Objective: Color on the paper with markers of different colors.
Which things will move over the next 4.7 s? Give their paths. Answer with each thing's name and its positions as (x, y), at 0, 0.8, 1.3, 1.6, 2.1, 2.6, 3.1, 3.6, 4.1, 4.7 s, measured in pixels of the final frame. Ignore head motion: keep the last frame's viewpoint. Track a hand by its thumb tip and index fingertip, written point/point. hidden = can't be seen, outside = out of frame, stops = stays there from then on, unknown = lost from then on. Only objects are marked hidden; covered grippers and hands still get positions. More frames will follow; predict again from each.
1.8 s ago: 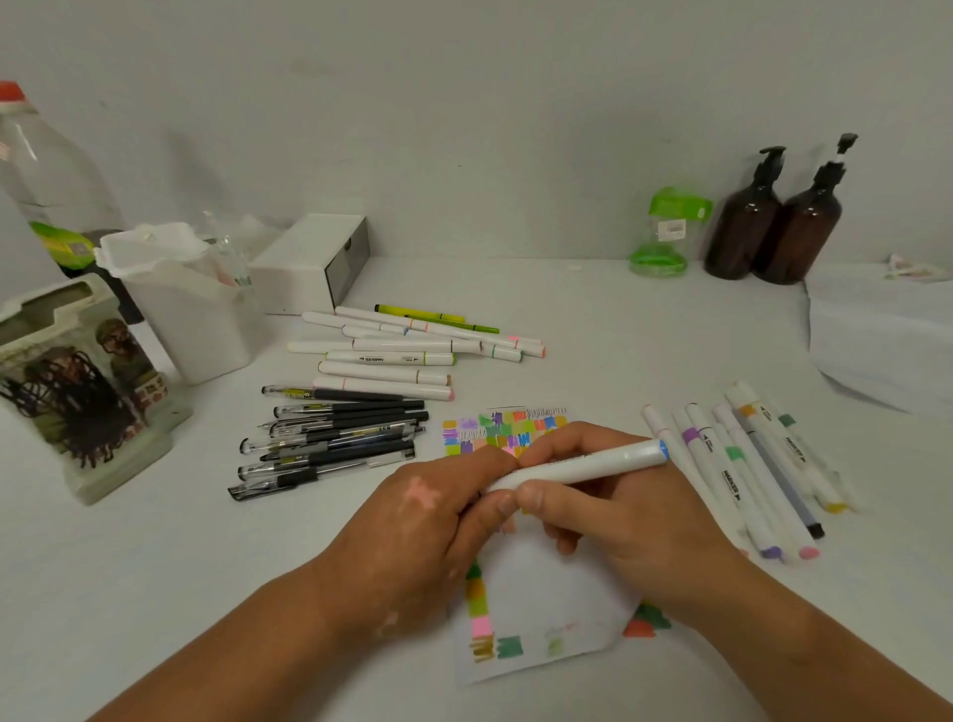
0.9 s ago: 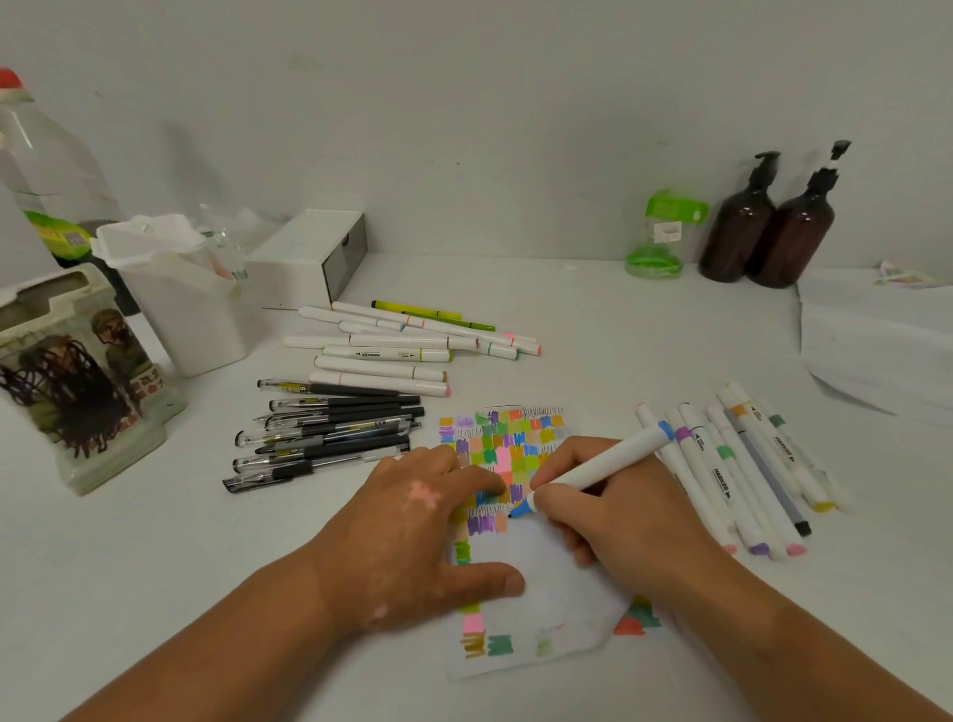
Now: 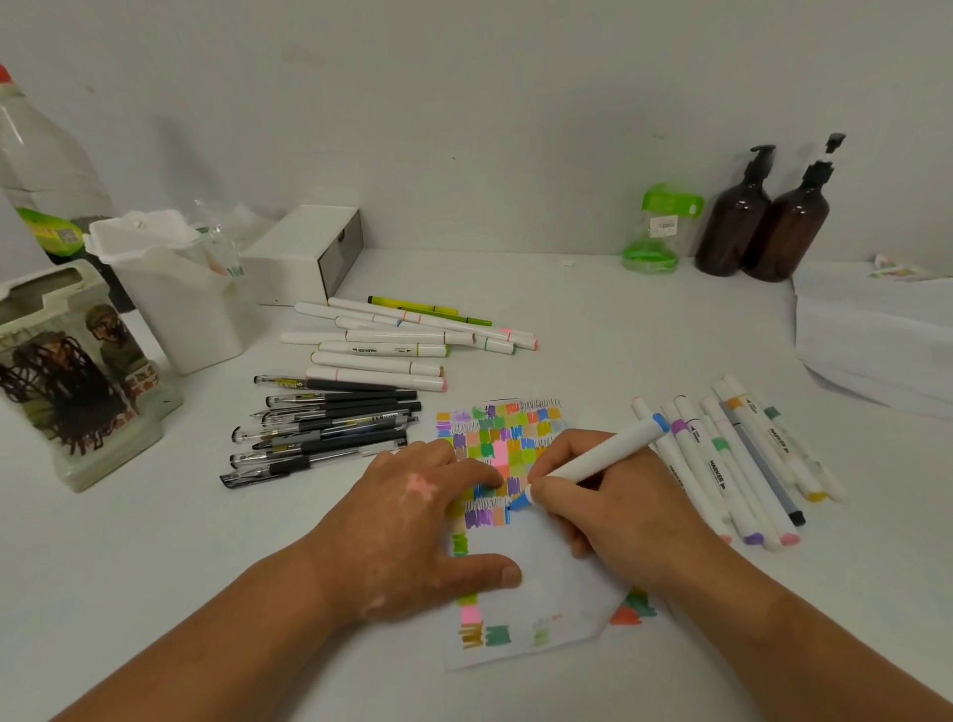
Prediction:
white marker with blue tip: (590, 463) (592, 464) (607, 452) (633, 421) (621, 420) (580, 440) (536, 430) (622, 455) (668, 474) (668, 474)
white marker with brown tip: (417, 336) (417, 336) (417, 336) (417, 336) (417, 336) (417, 336) (417, 336) (417, 336) (417, 336) (390, 325)
left hand: (528, 572)/(510, 466) (528, 572)/(510, 465) (529, 571)/(511, 457) (419, 440)/(451, 418) (486, 476)/(491, 457) (496, 478)/(509, 474) (467, 450)/(481, 434) (461, 454)/(467, 433) (470, 460)/(473, 454) (468, 455)/(470, 452)
right hand: (532, 484)/(534, 489) (530, 484)/(536, 489) (542, 472)/(543, 478) (572, 433)/(580, 440) (559, 429)/(573, 440) (532, 458)/(536, 457) (626, 399)/(536, 415) (604, 450)/(603, 432) (577, 402)/(578, 394) (457, 334)/(444, 330)

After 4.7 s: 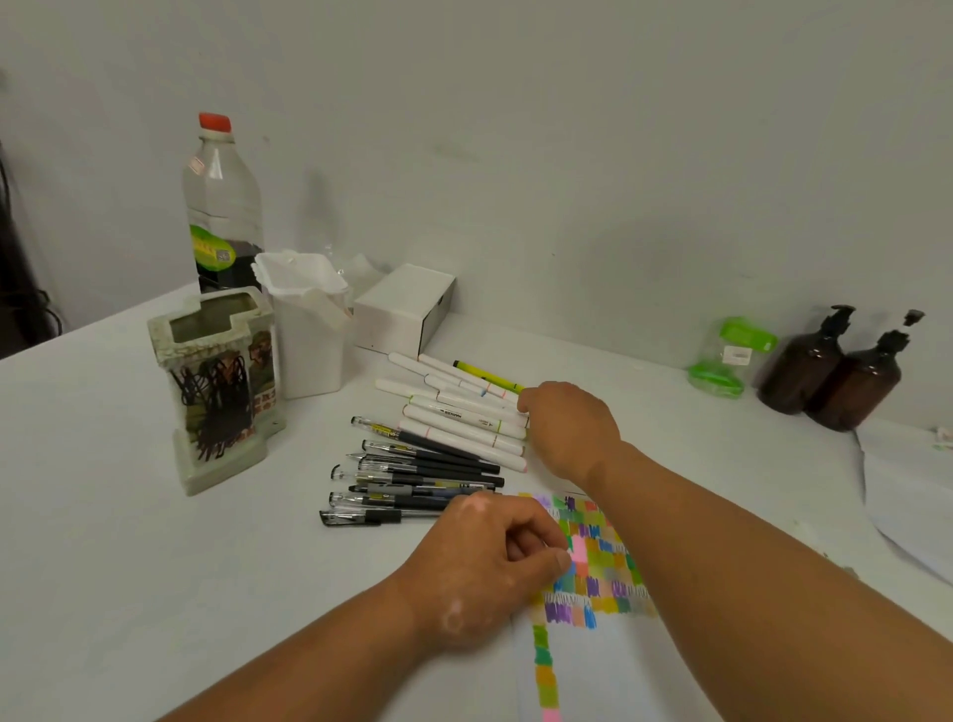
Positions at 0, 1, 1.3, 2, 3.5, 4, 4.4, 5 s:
white marker with brown tip: (481, 396) (686, 553) (666, 572) (709, 584) (691, 587) (745, 568) (759, 562) (697, 570)
left hand: (567, 551)/(566, 547) (590, 589)/(605, 570) (605, 582)/(634, 560) (625, 689)/(597, 578) (616, 679)/(589, 569) (591, 621)/(582, 535) (562, 573)/(573, 510) (603, 586)/(615, 550)
right hand: (542, 418)/(526, 410) (620, 575)/(627, 555) (632, 579)/(634, 560) (643, 578)/(635, 586) (622, 594)/(630, 596) (659, 564)/(667, 571) (689, 552)/(679, 548) (646, 569)/(648, 562)

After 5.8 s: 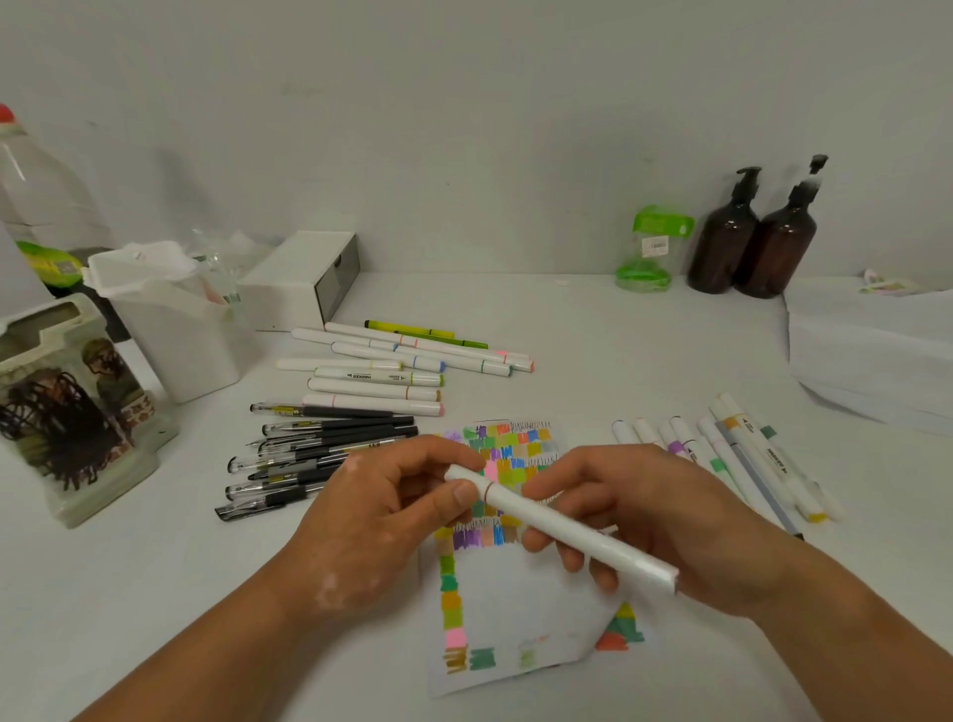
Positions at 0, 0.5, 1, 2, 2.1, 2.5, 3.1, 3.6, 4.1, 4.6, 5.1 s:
white marker with brown tip: (563, 527) (631, 495) (645, 502) stops
white marker with green tip: (454, 360) (454, 360) (454, 360) (480, 385) (498, 394) (550, 458) (558, 475) (596, 475) (586, 484) stops
left hand: (468, 491)/(485, 465) (469, 496)/(477, 486) (461, 484)/(465, 482) (466, 493)/(476, 491) (467, 494)/(476, 492) (500, 518)/(503, 482) (505, 496)/(526, 497) (530, 586)/(502, 483) (516, 584)/(493, 486) stops
right hand: (577, 473)/(521, 492) (599, 465)/(608, 440) (586, 431)/(584, 423) (496, 392)/(498, 383) (519, 404)/(521, 396) (511, 491)/(514, 472) (506, 498)/(513, 481) (533, 491)/(523, 500) (522, 504)/(520, 503) (523, 510)/(519, 505) (527, 508)/(527, 513)

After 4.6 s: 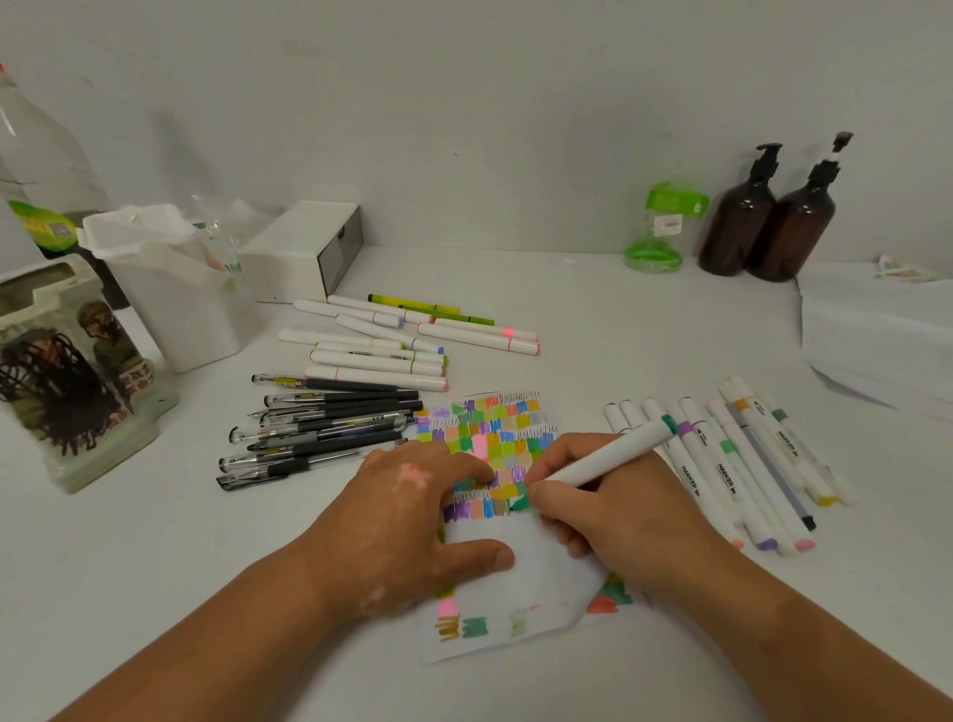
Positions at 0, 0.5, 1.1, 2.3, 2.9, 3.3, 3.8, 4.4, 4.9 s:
white marker with green tip: (596, 464) (599, 461) (630, 437) (587, 443) (582, 447) (559, 455) (622, 493) (637, 496) (637, 496)
left hand: (518, 558)/(498, 464) (515, 557)/(498, 464) (515, 542)/(501, 465) (494, 477)/(508, 451) (494, 478)/(516, 459) (476, 463)/(499, 438) (457, 453)/(466, 425) (462, 451)/(468, 449) (465, 449)/(469, 451)
right hand: (530, 485)/(526, 481) (534, 484)/(534, 488) (559, 455)/(557, 463) (543, 463)/(539, 448) (525, 461)/(532, 459) (632, 411)/(519, 440) (581, 458)/(592, 444) (551, 380)/(541, 364) (504, 348)/(495, 339)

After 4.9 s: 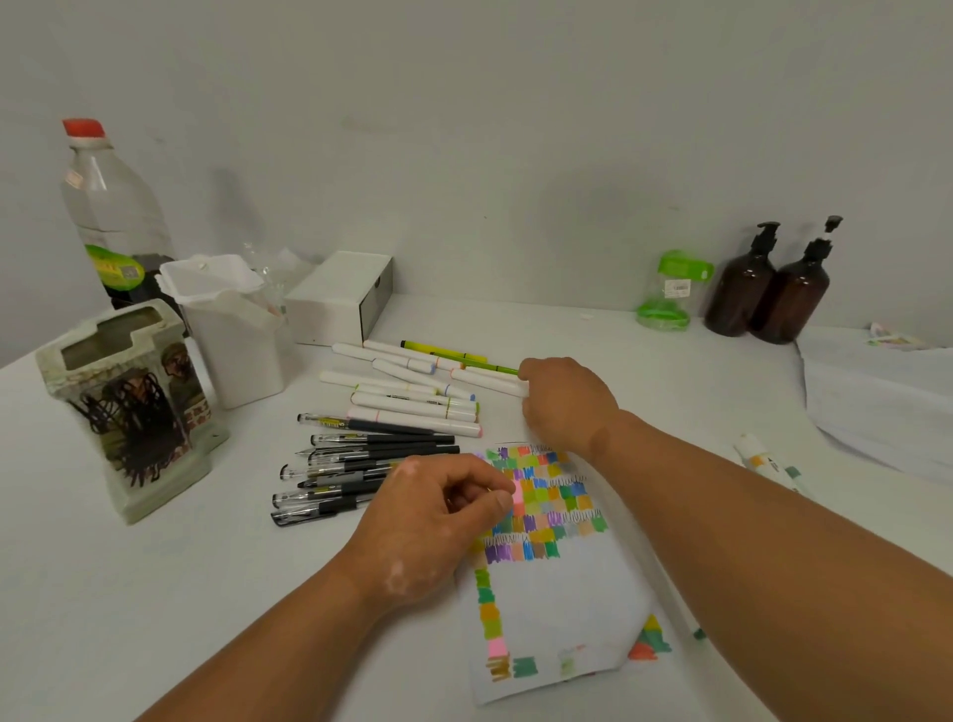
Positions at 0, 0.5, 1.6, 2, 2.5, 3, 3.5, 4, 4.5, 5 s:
white marker with coral tip: (506, 386) (558, 370) (622, 508) (653, 495) (651, 501) (642, 509) (640, 511) (642, 507) (687, 480) (687, 478)
left hand: (510, 494)/(515, 496) (512, 496)/(515, 497) (561, 520)/(578, 539) (586, 571)/(568, 479) (556, 606)/(540, 502) (551, 601)/(539, 495) (552, 603)/(533, 481) (546, 605)/(530, 483) (493, 515)/(496, 496) (537, 507)/(521, 495)
right hand: (532, 398)/(523, 388) (560, 389)/(570, 402) (562, 520)/(561, 513) (590, 493)/(600, 512) (573, 518)/(582, 517) (568, 527)/(573, 522) (573, 531)/(575, 523) (575, 531)/(579, 529) (609, 489)/(616, 497) (623, 485)/(626, 489)

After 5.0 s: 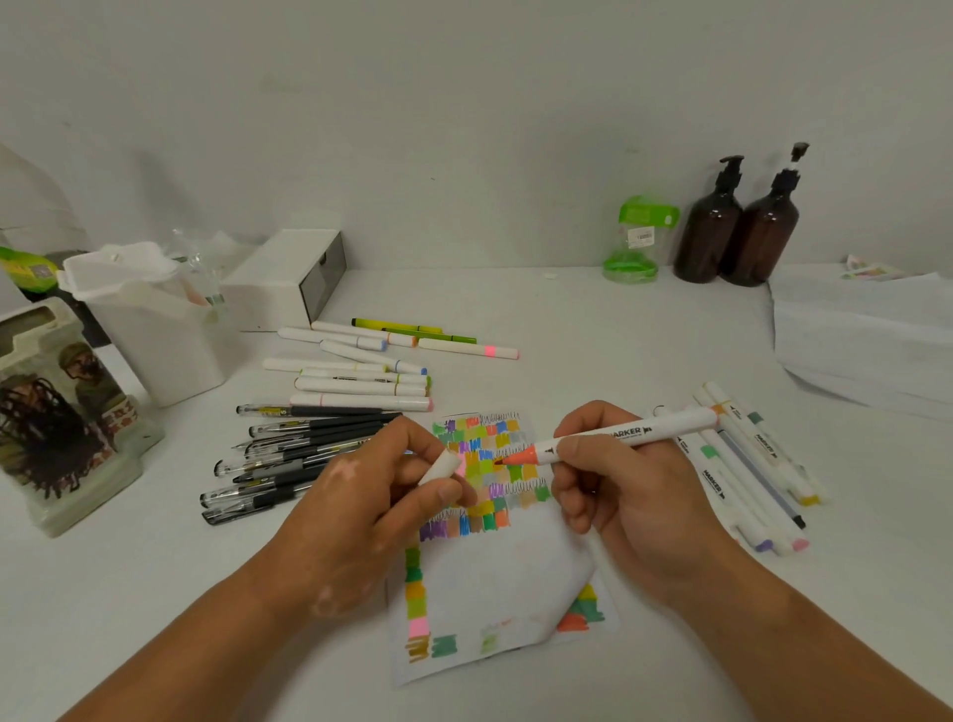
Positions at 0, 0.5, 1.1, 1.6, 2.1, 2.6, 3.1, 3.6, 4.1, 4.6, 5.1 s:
white marker with coral tip: (610, 439) (554, 468) (550, 468) (535, 549) (613, 513) (620, 509) (620, 509) (620, 509) (620, 509) (620, 509) hidden
white highlighter with pink band: (469, 348) (469, 348) (469, 348) (469, 348) (469, 348) (469, 348) (473, 366) (505, 448) (511, 484) (522, 497) (578, 471)
left hand: (460, 484)/(451, 471) (481, 507)/(487, 487) (475, 499)/(482, 495) (468, 509)/(483, 459) (439, 480)/(447, 469) (445, 477)/(449, 468) (446, 477)/(452, 469) (476, 484)/(484, 459) (488, 494)/(487, 510) (506, 510)/(509, 513) (504, 581)/(481, 474)
right hand: (556, 452)/(557, 455) (511, 486)/(509, 480) (498, 484)/(501, 477) (498, 544)/(502, 518) (573, 473)/(585, 440) (501, 362)/(499, 354) (495, 364)/(480, 348) (486, 465)/(488, 451) (472, 497)/(484, 492) (483, 512)/(495, 508) (520, 489)/(522, 492)

